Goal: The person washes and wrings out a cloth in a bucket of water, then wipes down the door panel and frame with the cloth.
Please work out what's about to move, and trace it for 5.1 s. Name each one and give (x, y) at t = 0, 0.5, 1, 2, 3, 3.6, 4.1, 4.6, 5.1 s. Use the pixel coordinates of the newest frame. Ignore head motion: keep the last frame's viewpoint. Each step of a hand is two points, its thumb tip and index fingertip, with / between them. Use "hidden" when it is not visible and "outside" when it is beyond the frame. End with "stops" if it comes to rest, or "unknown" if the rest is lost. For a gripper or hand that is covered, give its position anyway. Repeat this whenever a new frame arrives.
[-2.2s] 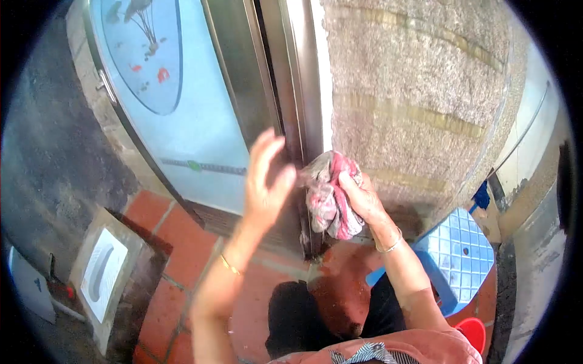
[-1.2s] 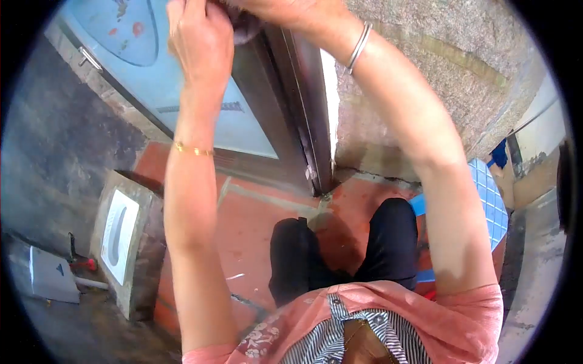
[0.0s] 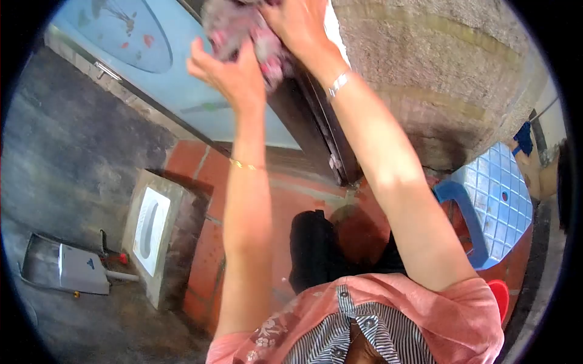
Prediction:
pink and grey cloth: (244, 35) (294, 90) (271, 75) (300, 159) (308, 140) (284, 98) (287, 98) (236, 46) (303, 143)
left hand: (249, 39)/(199, 39) (286, 101)/(278, 98) (273, 88)/(260, 85) (275, 166)/(268, 151) (315, 139)/(314, 136) (283, 95)/(295, 78) (281, 89)/(272, 54) outside (307, 139)/(308, 123)
right hand: outside (302, 65)/(318, 20) (285, 31)/outside (328, 163)/(329, 135) (374, 149)/(371, 149) (372, 143)/(370, 143) (382, 147)/(381, 148) (371, 150)/(371, 149) (367, 159)/(365, 152)

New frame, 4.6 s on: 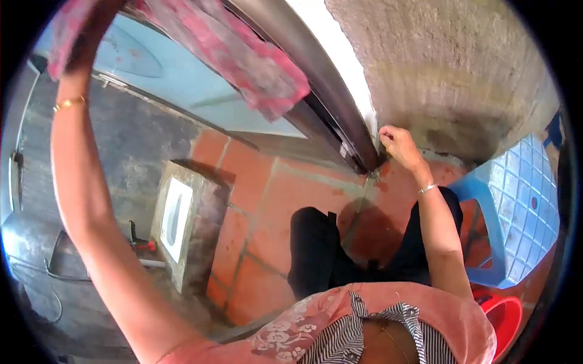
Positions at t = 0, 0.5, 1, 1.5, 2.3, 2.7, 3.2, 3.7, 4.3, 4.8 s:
pink and grey cloth: (205, 45) (301, 133) (339, 174) (343, 193) (338, 155) (319, 136) (340, 155) (360, 134) (363, 133) (353, 145)
left hand: (132, 21)/(119, 0) (305, 129)/(305, 111) (317, 172)/(324, 161) (348, 200)/(354, 191) (345, 155)/(326, 151) (326, 131)/(301, 130) (343, 159)/(329, 156) (369, 135)/(336, 131) (376, 131)/(343, 127) (358, 143)/(338, 137)
right hand: (383, 137)/(383, 136) (379, 148)/(376, 139) (354, 173)/(346, 146) (352, 198)/(343, 184) (374, 183)/(369, 176) (374, 177)/(369, 170) (376, 182)/(370, 174) (381, 189)/(380, 182) (386, 189)/(386, 182) (383, 185)/(381, 177)

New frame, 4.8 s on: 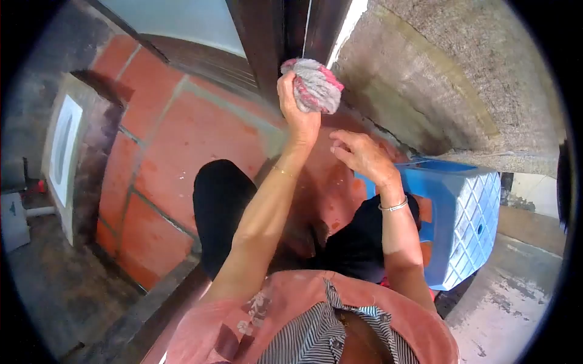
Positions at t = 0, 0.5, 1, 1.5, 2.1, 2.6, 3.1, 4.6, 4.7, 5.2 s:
pink and grey cloth: (312, 86) (318, 82) (316, 89) (286, 159) (254, 95) (259, 96) (259, 94) (253, 112) (252, 111) (260, 110)
left hand: (320, 86)/(297, 69) (317, 75)/(309, 63) (319, 86)/(305, 74) (289, 142)/(287, 136) (223, 75)/(239, 66) (242, 87)/(252, 84) (251, 85)/(259, 83) (250, 104)/(253, 99) (252, 103)/(254, 97) (258, 98)/(261, 93)
right hand: (335, 149)/(333, 137) (333, 154)/(332, 139) (339, 151)/(337, 138) (300, 151)/(295, 147) (287, 89)/(294, 83) (281, 99)/(287, 92) (290, 96)/(298, 94) (273, 112)/(285, 115) (273, 117)/(279, 119) (290, 121)/(292, 117)

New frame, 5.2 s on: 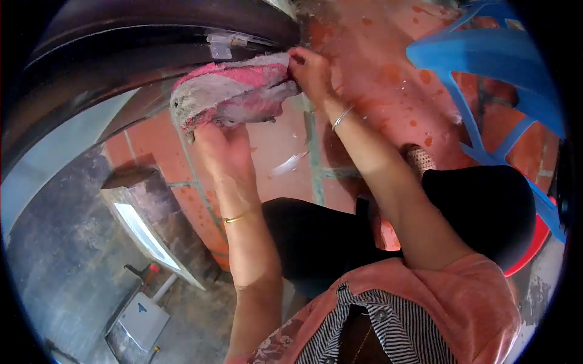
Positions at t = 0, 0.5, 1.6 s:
left hand: (203, 98)/(206, 85) (228, 93)/(222, 79) (205, 96)/(204, 82)
right hand: (284, 63)/(282, 57) (276, 52)/(271, 51) (258, 55)/(253, 47)

